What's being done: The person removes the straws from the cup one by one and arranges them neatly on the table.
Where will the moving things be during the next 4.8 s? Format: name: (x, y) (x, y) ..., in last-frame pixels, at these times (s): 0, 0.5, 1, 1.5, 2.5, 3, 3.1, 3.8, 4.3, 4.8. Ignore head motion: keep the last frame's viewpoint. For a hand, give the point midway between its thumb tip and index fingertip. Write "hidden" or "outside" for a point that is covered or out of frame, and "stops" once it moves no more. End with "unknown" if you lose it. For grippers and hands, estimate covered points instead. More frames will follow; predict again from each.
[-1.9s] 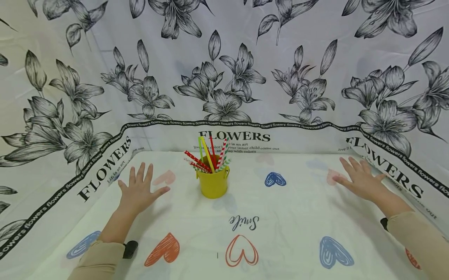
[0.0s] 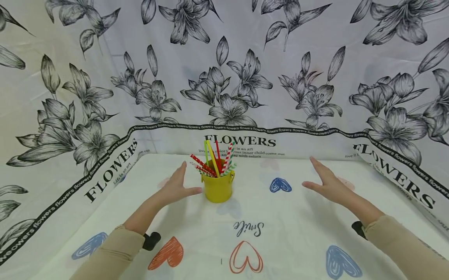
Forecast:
light green and white striped straw: (228, 170) (228, 170) (228, 170) (228, 170) (228, 171) (228, 171) (228, 171) (238, 164) (263, 153) (267, 167)
left hand: (187, 176) (211, 171) (216, 166) stops
right hand: (303, 170) (277, 168) (255, 168) (237, 166) (223, 169) (223, 171) (224, 169) (244, 157) (268, 141) (268, 145)

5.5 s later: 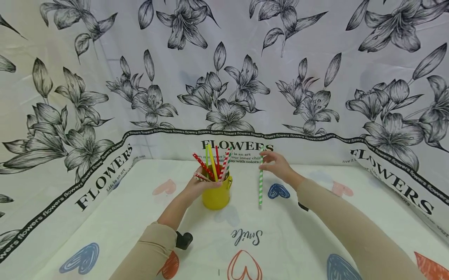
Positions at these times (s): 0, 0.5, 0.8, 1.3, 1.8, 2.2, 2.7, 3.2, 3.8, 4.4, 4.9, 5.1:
light green and white striped straw: (261, 180) (258, 180) (258, 182) (258, 183) (260, 182) (260, 180) (259, 180) (259, 180) (257, 170) stops
right hand: (255, 161) (251, 165) (251, 169) (251, 176) (251, 184) (252, 183) unknown

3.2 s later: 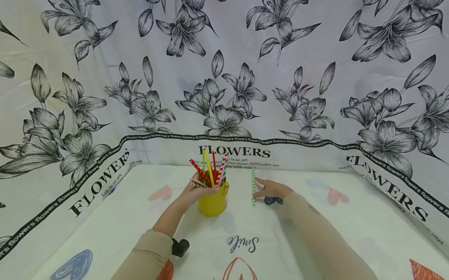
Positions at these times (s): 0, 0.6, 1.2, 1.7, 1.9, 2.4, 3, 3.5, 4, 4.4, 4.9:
pink straw: (221, 176) (221, 176) (221, 176) (221, 176) (221, 177) (220, 175) (227, 158) (238, 140) (261, 148) (273, 157) (271, 169)
right hand: (249, 188) (240, 170) (222, 164) (219, 166) (217, 166) (215, 166) (222, 143) (235, 121) (257, 126) (264, 136) (264, 153)

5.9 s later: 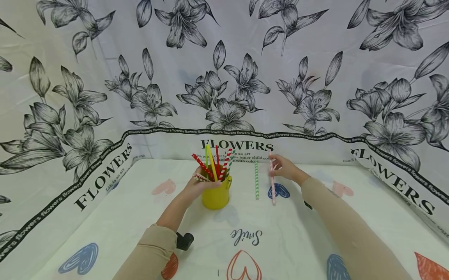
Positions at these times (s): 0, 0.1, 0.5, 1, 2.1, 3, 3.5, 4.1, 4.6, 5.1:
right hand: (265, 166) (264, 167) (264, 171) (269, 180) (266, 185) (269, 176) (250, 158) (227, 157) stops

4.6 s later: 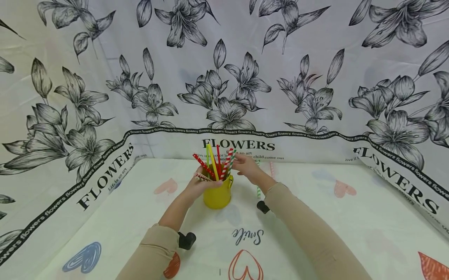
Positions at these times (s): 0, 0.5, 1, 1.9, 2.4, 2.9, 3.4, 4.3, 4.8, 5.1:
red and white striped straw: (227, 164) (230, 163) (237, 156) (267, 146) (285, 157) (287, 161) (288, 174) (288, 181) (287, 185) (286, 185)
right hand: (224, 159) (226, 156) (235, 142) (267, 128) (277, 139) (281, 148) (281, 161) (280, 171) (280, 180) (280, 183)

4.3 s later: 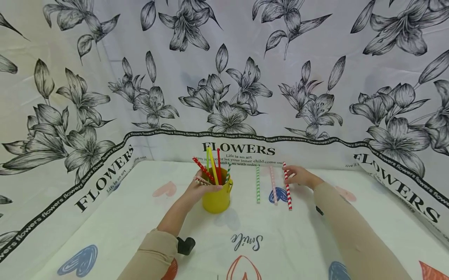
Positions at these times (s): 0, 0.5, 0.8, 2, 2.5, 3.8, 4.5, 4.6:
right hand: (279, 176) (280, 186) (280, 189) (279, 188) (280, 185) (234, 156) (208, 157) (207, 158)

